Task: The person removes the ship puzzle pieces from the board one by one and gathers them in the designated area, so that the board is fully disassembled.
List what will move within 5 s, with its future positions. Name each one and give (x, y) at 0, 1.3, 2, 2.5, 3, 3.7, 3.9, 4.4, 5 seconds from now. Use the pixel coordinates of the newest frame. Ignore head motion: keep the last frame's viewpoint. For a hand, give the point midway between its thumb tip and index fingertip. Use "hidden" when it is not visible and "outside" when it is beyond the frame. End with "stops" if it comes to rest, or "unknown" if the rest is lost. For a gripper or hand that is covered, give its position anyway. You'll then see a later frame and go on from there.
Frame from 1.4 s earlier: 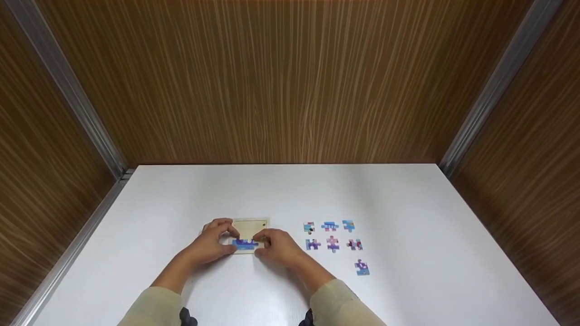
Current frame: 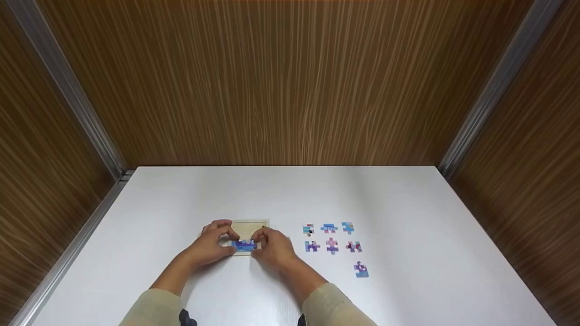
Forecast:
blue and purple edge puzzle piece: (248, 245) (247, 244) (254, 243) (269, 248) (294, 253) (329, 262) (334, 264) (337, 270) (336, 270)
right hand: (258, 245) (256, 242) (265, 240) (279, 244) (303, 251) (340, 259) (344, 261) (346, 268) (342, 261)

